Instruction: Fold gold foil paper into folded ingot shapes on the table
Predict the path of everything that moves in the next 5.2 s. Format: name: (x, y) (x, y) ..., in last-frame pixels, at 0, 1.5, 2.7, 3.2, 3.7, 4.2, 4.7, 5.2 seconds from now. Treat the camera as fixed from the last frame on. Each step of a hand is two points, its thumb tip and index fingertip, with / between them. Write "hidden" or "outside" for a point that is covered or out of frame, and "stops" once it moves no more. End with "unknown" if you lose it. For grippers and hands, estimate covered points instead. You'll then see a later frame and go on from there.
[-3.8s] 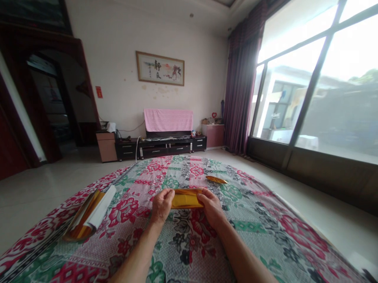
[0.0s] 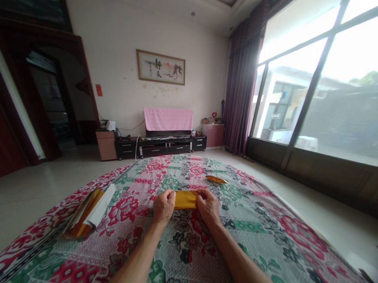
right hand: (199, 195)/(196, 193) (200, 201)/(199, 193) (199, 200)/(196, 203) stops

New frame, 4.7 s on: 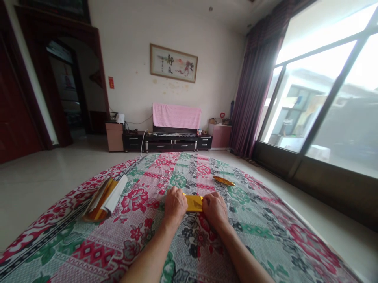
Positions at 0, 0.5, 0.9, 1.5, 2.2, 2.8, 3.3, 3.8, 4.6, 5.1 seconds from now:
folded gold foil paper: (194, 204) (193, 203) (193, 203) (193, 203) (193, 203) (194, 199) (193, 191) (195, 197) (195, 202) (196, 201)
left hand: (181, 193)/(182, 196) (180, 194)/(182, 196) (181, 194)/(182, 190) (180, 194)/(182, 192) (181, 194)/(181, 195) (185, 189)/(184, 190) (183, 183)/(181, 177) (187, 188)/(182, 181) (189, 193)/(187, 194) (188, 193)/(186, 195)
right hand: (206, 199)/(204, 201) (206, 198)/(204, 201) (206, 198)/(204, 202) (207, 198)/(204, 202) (207, 200)/(205, 199) (208, 195)/(206, 197) (208, 188)/(206, 186) (208, 193)/(203, 191) (208, 197)/(205, 195) (209, 198)/(205, 194)

